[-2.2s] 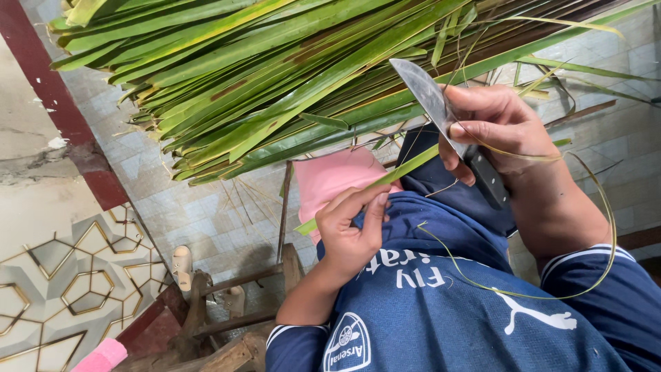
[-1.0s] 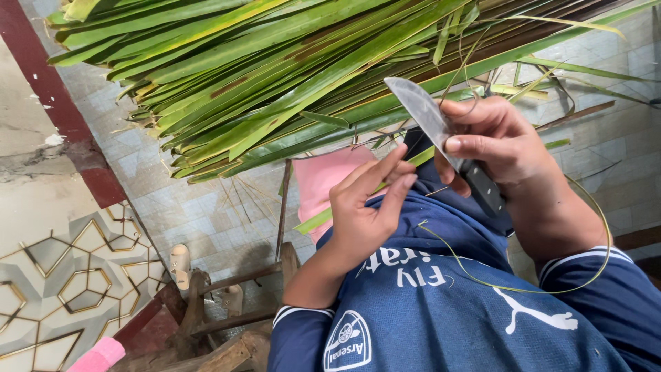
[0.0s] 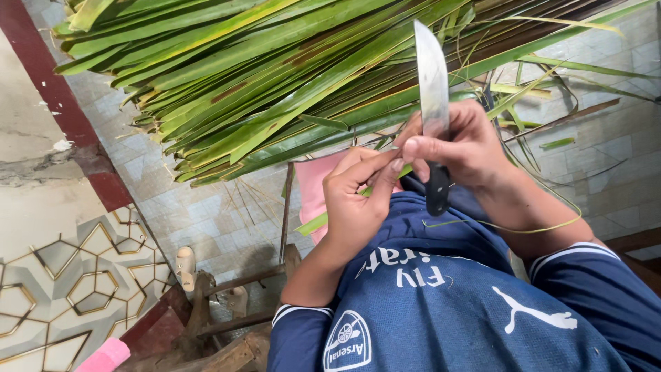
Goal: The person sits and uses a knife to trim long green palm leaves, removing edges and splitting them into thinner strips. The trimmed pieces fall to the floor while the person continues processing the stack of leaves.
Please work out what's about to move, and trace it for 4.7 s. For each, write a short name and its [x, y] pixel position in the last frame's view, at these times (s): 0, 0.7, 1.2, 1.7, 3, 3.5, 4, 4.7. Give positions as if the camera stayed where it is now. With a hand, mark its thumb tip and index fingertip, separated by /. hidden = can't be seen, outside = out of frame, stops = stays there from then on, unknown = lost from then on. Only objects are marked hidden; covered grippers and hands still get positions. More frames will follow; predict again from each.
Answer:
black-handled knife: [435, 122] [417, 116] [556, 23] [433, 66] [398, 85] [419, 103] [434, 97] [408, 144]
thin palm leaf midrib: [463, 70] [452, 76] [410, 99] [393, 86] [368, 82] [93, 161] [100, 152] hidden
left hand: [401, 161]/[400, 149] [370, 160]/[378, 163] [278, 190]/[283, 189] [335, 175]/[342, 168] [362, 163]/[363, 155] [193, 204]/[188, 204] [205, 235]/[205, 236] [270, 135]/[260, 128]
right hand: [402, 149]/[400, 141] [389, 135]/[380, 127] outside [399, 58]/[401, 72] [361, 102]/[379, 98] [392, 99]/[394, 102] [407, 92]/[411, 95] [400, 170]/[401, 148]

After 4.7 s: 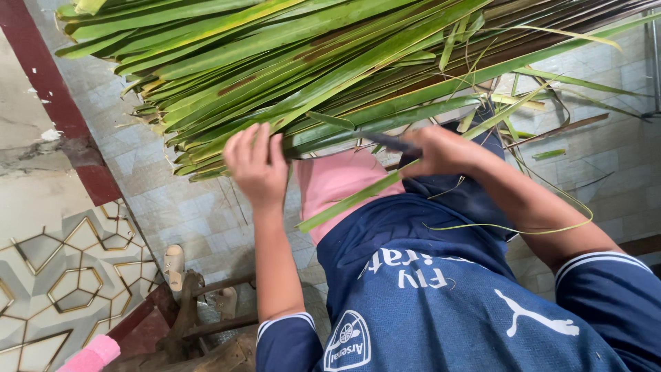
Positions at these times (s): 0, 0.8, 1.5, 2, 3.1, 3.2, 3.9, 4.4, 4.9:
black-handled knife: [411, 149] [479, 91] [534, 89] [447, 106] [421, 159] [421, 166] [408, 164] [400, 160] [401, 154]
narrow green leaf strip: [398, 176] [409, 99] [454, 103] hidden hidden hidden hidden hidden hidden
long green palm leaf with yellow-brown end: hidden hidden hidden [378, 80] [402, 49] [396, 50] [399, 54] [386, 59] [383, 57]
left hand: [274, 134]/[265, 126] [346, 141]/[357, 123] [291, 121]/[284, 106] [312, 124]/[309, 106] [376, 142]/[370, 134] [370, 138]/[369, 140] [365, 156]/[367, 133] [357, 159]/[363, 135] [363, 141]/[368, 168]
right hand: [402, 174]/[403, 153] [448, 111]/[450, 94] [522, 119]/[526, 91] [423, 111]/[415, 105] [409, 142]/[383, 117] [408, 153]/[382, 119] [394, 146]/[376, 115] [386, 142]/[368, 114] [390, 140]/[370, 110]

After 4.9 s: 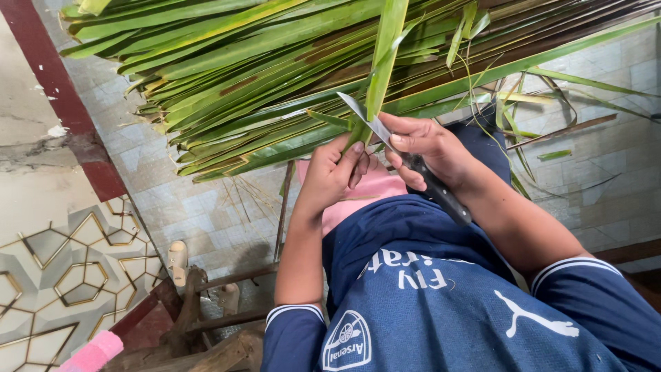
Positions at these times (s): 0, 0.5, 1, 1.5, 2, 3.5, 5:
black-handled knife: [403, 155] [403, 154] [407, 154] [420, 134] [405, 157] [405, 166] [413, 150]
long green palm leaf with yellow-brown end: [385, 57] [382, 59] [388, 62] [397, 75] [383, 82] [382, 110] [384, 119]
left hand: [364, 141]/[369, 168] [365, 142]/[364, 155] [372, 141]/[377, 168] [369, 167]/[373, 191] [370, 160]/[375, 167] [370, 174]/[376, 169] [366, 190]/[371, 183]
right hand: [392, 141]/[372, 110] [394, 139]/[379, 103] [400, 134]/[388, 97] [410, 117]/[402, 79] [396, 143]/[387, 109] [396, 158]/[388, 127] [405, 141]/[400, 108]

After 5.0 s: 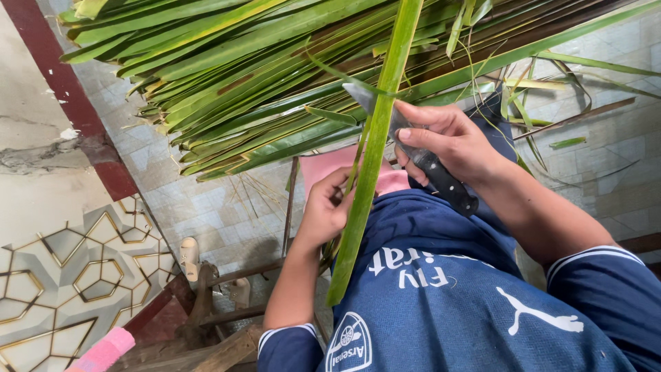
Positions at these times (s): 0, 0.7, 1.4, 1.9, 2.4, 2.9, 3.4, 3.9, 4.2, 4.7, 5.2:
black-handled knife: [411, 145] [413, 144] [419, 140] [423, 143] [419, 148] [434, 120] [446, 111] [421, 147] [430, 138] [439, 143] [461, 130]
long green palm leaf with yellow-brown end: [382, 114] [383, 114] [387, 111] [392, 111] [389, 114] [402, 115] [408, 110] [401, 120] [407, 120] [421, 119] [433, 118]
left hand: [365, 186]/[370, 179] [359, 188]/[366, 181] [368, 188]/[372, 183] [366, 175]/[376, 170] [366, 173]/[377, 169] [365, 193]/[371, 191] [347, 196]/[354, 196] [382, 154]/[387, 153] [381, 166]/[385, 164] [376, 178]/[381, 179] [358, 193]/[365, 191]
right hand: [403, 136]/[396, 102] [404, 133]/[398, 96] [408, 128]/[401, 91] [413, 130]/[406, 94] [408, 135]/[400, 98] [428, 110]/[422, 69] [441, 99]/[421, 78] [417, 143]/[415, 107] [428, 129]/[426, 91] [437, 137]/[436, 101] [460, 124]/[453, 98]

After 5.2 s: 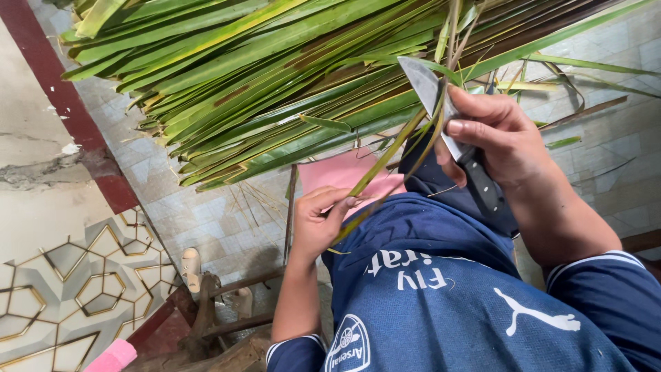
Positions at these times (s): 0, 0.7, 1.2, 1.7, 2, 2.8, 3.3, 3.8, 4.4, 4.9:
black-handled knife: [452, 132] [528, 83] [577, 55] [477, 89] [547, 51] [472, 84] [495, 61] [456, 85] [441, 149] [422, 189]
long green palm leaf with yellow-brown end: [426, 122] [444, 122] [425, 124] [417, 112] [420, 99] [412, 104] [419, 104] [411, 100] [387, 104] [381, 116]
left hand: [355, 197]/[362, 195] [337, 198]/[341, 194] [279, 170]/[276, 163] [385, 162]/[382, 150] [338, 176]/[343, 172] [344, 175]/[351, 174] [336, 188]/[339, 204] [363, 174]/[372, 188] [357, 160]/[379, 158] [366, 161]/[363, 187]
right hand: [451, 127]/[443, 102] [534, 64]/[521, 29] [576, 29]/[576, 2] [444, 102]/[436, 101] outside/[525, 0] [451, 62]/[430, 64] [486, 20]/[465, 36] [428, 64]/[423, 73] [441, 137]/[410, 96] [403, 178]/[375, 143]

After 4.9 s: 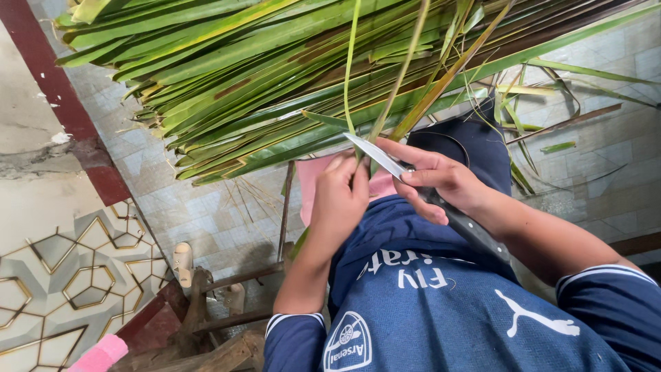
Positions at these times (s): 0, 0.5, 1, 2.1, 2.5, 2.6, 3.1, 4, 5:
black-handled knife: [423, 190] [406, 165] [411, 165] [424, 133] [418, 137] [411, 152] [420, 147] [424, 153] [436, 136]
long green palm leaf with yellow-brown end: [384, 116] [380, 118] [388, 114] [395, 119] [391, 119] [386, 122] [390, 131] [391, 138] [397, 134]
left hand: [368, 160]/[365, 186] [362, 164]/[359, 155] [363, 174]/[357, 148] [352, 192]/[362, 195] [354, 194]/[354, 176] [364, 184]/[367, 177] [358, 186]/[365, 211] [371, 177]/[380, 190] [360, 201]/[369, 209]
right hand: [405, 178]/[378, 142] [396, 158]/[381, 119] [400, 151]/[384, 113] [417, 121]/[400, 79] [411, 130]/[395, 87] [403, 143]/[388, 102] [410, 138]/[394, 99] [413, 146]/[399, 103] [431, 128]/[410, 83]

